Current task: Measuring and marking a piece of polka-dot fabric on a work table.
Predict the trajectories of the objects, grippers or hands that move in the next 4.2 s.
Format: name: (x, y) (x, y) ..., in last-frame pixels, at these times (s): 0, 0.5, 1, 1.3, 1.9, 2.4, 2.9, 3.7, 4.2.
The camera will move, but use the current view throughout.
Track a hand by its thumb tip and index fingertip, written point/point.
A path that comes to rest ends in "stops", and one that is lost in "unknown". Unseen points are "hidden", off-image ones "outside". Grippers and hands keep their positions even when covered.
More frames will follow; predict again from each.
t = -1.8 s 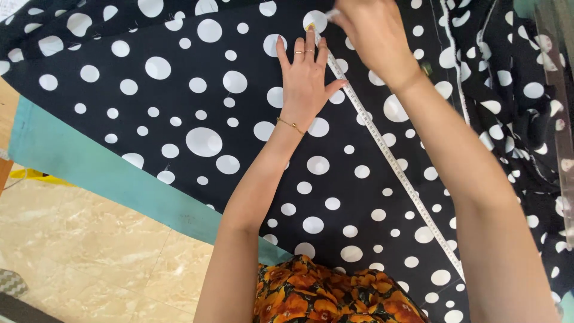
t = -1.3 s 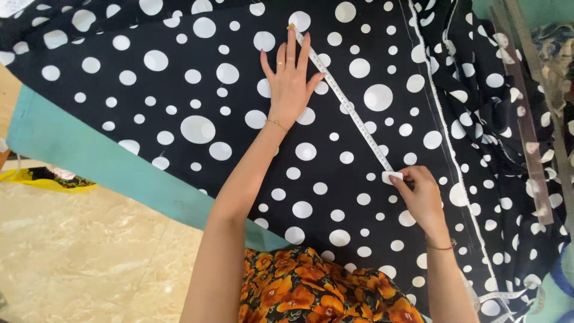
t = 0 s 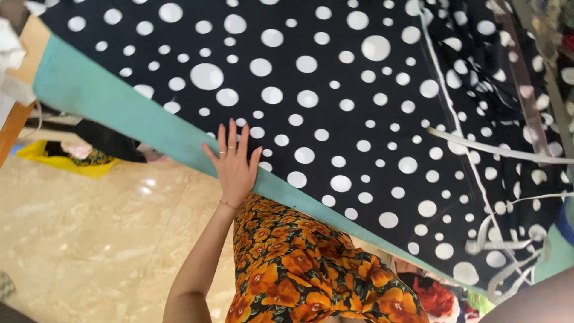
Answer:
white measuring tape: (511, 154) (542, 211) (542, 211) (542, 211) hidden hidden hidden hidden hidden
white tailor's chalk: hidden (517, 145) (497, 114) (487, 129) (242, 133) (242, 125) (334, 49) outside outside
clear straight ruler: (520, 76) (520, 76) (499, 64) (504, 57) (195, 0) (233, 32) (277, 29) (269, 34) (269, 38)
left hand: (260, 149)/(246, 126) (266, 143)/(253, 123) (260, 147)/(248, 127) (263, 143)/(253, 122) (210, 26)/(219, 12) (245, 12)/(250, 9) (279, 25)/(294, 0) (280, 27)/outside (279, 32)/(287, 3)
right hand: (571, 172)/(569, 177) (522, 153)/(533, 162) (497, 119)/(503, 124) (487, 132)/(486, 132) (247, 134)/(250, 131) (245, 126)/(244, 126) (335, 53)/(333, 55) outside outside

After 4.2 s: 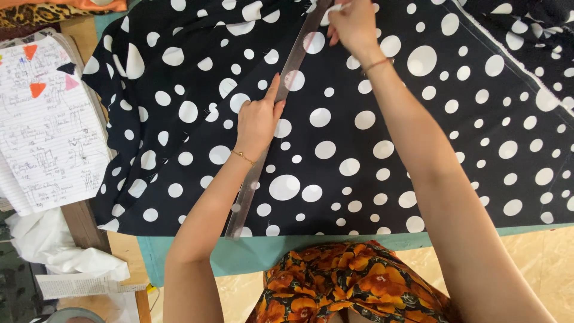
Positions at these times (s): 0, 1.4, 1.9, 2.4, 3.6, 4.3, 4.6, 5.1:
white tailor's chalk: (333, 13) (320, 41) (297, 125) (324, 144) (286, 128) (358, 127) (317, 135) (302, 137)
clear straight ruler: (276, 106) (279, 105) (279, 107) (259, 134) (271, 141) (241, 155) (259, 160) (248, 162)
left hand: (282, 102)/(276, 76) (286, 102)/(279, 75) (285, 107)/(278, 81) (260, 156)/(252, 134) (273, 156)/(263, 137) (246, 173)/(233, 155) (259, 176)/(251, 157) (251, 182)/(241, 165)
right hand: (332, 10)/(334, 9) (321, 40)/(326, 32) (301, 126)/(299, 117) (333, 137)/(328, 138) (287, 126)/(289, 122) (362, 125)/(359, 128) (323, 132)/(323, 133) (307, 137)/(306, 138)

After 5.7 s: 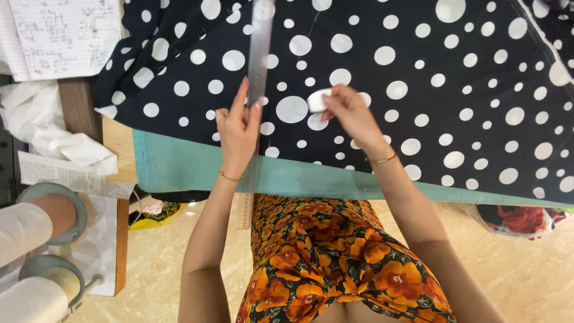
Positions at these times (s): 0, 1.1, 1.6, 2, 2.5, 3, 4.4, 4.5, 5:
white measuring tape: hidden outside outside outside outside outside (401, 119) (405, 116) (416, 104)
white tailor's chalk: (319, 100) (498, 107) outside outside outside outside (521, 157) (536, 151) (568, 134)
clear straight ruler: (256, 90) (497, 23) outside outside outside outside outside outside hidden
left hand: (260, 105)/(250, 81) (346, 20)/outside (373, 22)/outside (426, 122)/(422, 92) (465, 132)/(464, 105) (500, 144)/(502, 119) (284, 75)/(274, 70) (267, 74)/(258, 69) (243, 61)/(236, 51)
right hand: (324, 99)/(321, 102) (505, 106)/(499, 111) outside outside outside outside (528, 154)/(531, 158) (540, 150)/(547, 152) outside

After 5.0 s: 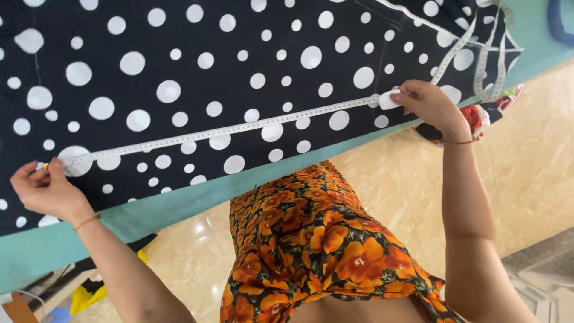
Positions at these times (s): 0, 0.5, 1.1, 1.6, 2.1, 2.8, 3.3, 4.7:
white measuring tape: (256, 125) (262, 125) (262, 123) (265, 121) (258, 119) (223, 153) (202, 159) (194, 167)
white tailor's chalk: (389, 100) (393, 99) (396, 95) (398, 95) (401, 88) (158, 117) (86, 169) (237, 149)
left hand: (59, 168)/(39, 166) (58, 166)/(40, 165) (62, 162)/(45, 162) (65, 165)/(51, 162) (95, 169)/(71, 163) (132, 156)/(92, 156) (146, 160)/(107, 160) (132, 172)/(92, 173)
right hand: (392, 96)/(399, 101) (396, 95)/(401, 102) (398, 92)/(403, 97) (399, 92)/(405, 97) (405, 88)/(410, 89) (162, 119)/(148, 107) (80, 163)/(78, 162) (235, 153)/(244, 146)

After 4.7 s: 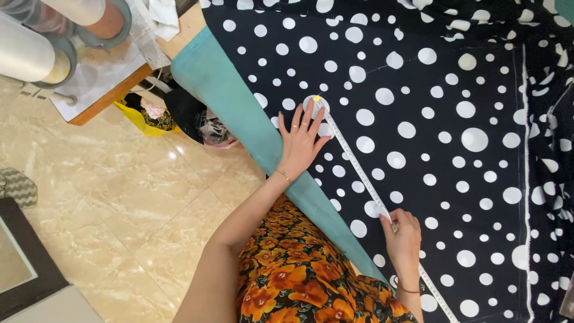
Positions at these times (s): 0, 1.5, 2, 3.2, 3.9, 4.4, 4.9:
white measuring tape: (377, 199) (474, 289) stops
white tailor's chalk: (384, 215) (567, 265) outside (388, 207) (376, 191) (347, 171) (295, 134)
clear straight ruler: hidden outside outside (427, 119) (412, 107) (384, 83) (307, 28)
left hand: (329, 137)/(321, 108) (318, 139)/(306, 116) (320, 141)/(310, 116) (384, 84)/(401, 53) (359, 62)/(372, 30) (344, 58)/(352, 26) (311, 22)/(305, 41)
right hand: (380, 215)/(388, 220) (567, 275)/outside (571, 262)/(570, 264) (388, 208)/(383, 207) (376, 193)/(370, 192) (345, 172)/(344, 171) (294, 136)/(295, 137)

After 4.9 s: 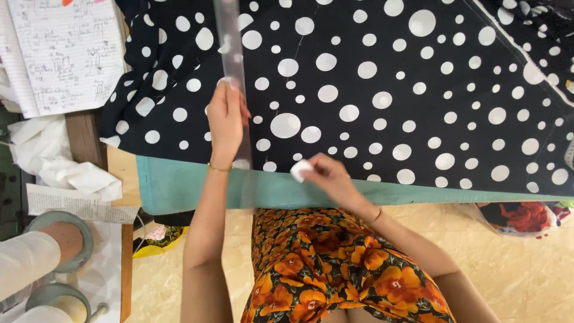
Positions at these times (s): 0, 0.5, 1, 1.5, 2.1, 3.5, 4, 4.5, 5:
white tailor's chalk: (301, 170) (312, 55) (310, 40) (300, 52) (298, 122) (278, 100) (263, 141) (267, 128) (258, 148)
clear straight ruler: (236, 90) (267, 100) (269, 98) (272, 96) (261, 93) (258, 125) (256, 121) (249, 125) (251, 126)
left hand: (234, 83)/(243, 99) (264, 102)/(260, 105) (270, 99)/(268, 77) (273, 98)/(270, 75) (260, 105)/(257, 83) (256, 139)/(252, 118) (254, 140)/(247, 119) (246, 145)/(241, 125) (250, 146)/(241, 126)
right hand: (302, 174)/(303, 172) (311, 59)/(316, 50) (306, 40)/(312, 29) (295, 55)/(304, 45) (298, 125)/(297, 113) (276, 101)/(281, 91) (261, 147)/(264, 138) (266, 132)/(268, 120) (254, 156)/(259, 146)

